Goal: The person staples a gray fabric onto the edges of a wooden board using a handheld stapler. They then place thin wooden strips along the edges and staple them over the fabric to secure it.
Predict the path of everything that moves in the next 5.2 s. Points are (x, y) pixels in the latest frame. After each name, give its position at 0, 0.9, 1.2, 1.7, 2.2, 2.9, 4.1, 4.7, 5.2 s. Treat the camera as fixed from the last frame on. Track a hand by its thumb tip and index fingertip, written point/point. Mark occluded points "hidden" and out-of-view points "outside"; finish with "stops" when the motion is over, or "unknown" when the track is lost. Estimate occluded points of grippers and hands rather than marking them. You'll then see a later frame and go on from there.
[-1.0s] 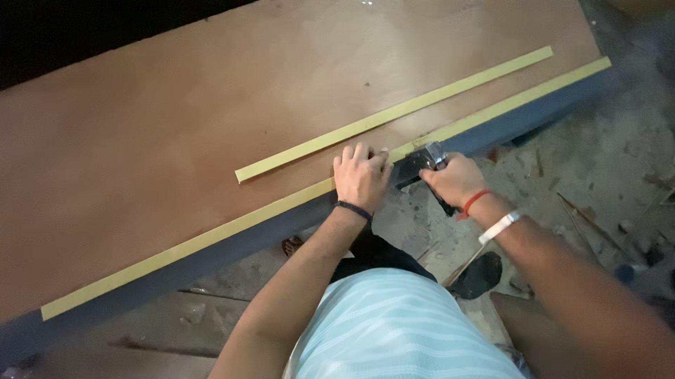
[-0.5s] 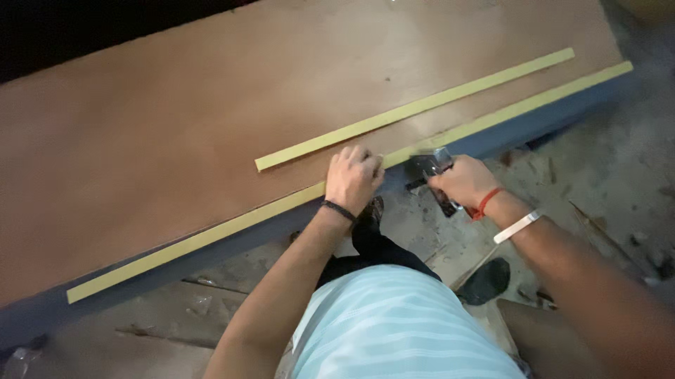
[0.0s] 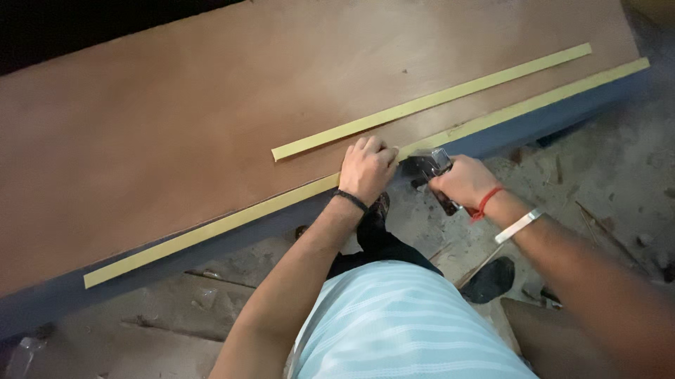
metal staple gun: (443, 179) (403, 186) (398, 179) (376, 202) (354, 196) (327, 209) (307, 211) (300, 241) (310, 235)
left hand: (397, 163)/(397, 154) (324, 186)/(325, 176) (323, 183)/(324, 174) (299, 194)/(301, 183) (290, 196)/(292, 185) (251, 213)/(254, 197) (202, 219)/(199, 210) (213, 228)/(216, 217) (216, 233)/(219, 222)
right hand: (432, 185)/(440, 187) (393, 195)/(401, 198) (388, 190)/(401, 197) (364, 209)/(371, 215) (343, 208)/(361, 215) (314, 218)/(329, 222) (288, 229)/(305, 207) (285, 246)/(289, 242) (295, 239)/(306, 243)

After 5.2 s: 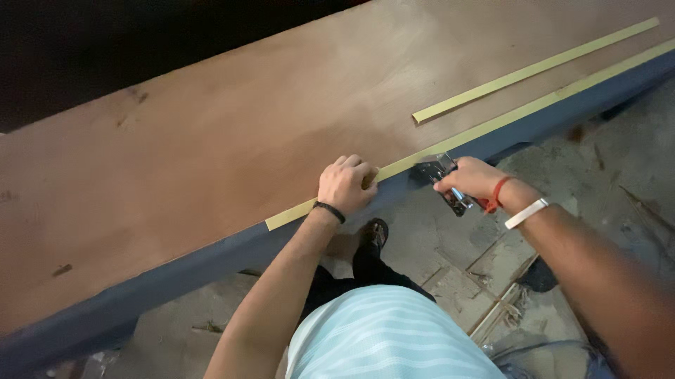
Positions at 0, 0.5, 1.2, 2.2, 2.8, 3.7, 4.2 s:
metal staple gun: (450, 182) (441, 187) (423, 185) (399, 195) (390, 205) (376, 200) (386, 208)
left hand: (372, 183)/(373, 175) (373, 183)/(374, 176) (370, 185)/(375, 175) (343, 199)/(344, 188) (319, 208)/(318, 199) (317, 210)/(316, 199) (324, 204)/(326, 195)
right hand: (438, 187)/(444, 192) (431, 194)/(435, 196) (412, 186)/(423, 191) (394, 200)/(409, 212) (379, 214)/(389, 217) (368, 208)/(380, 209) (390, 219)/(380, 199)

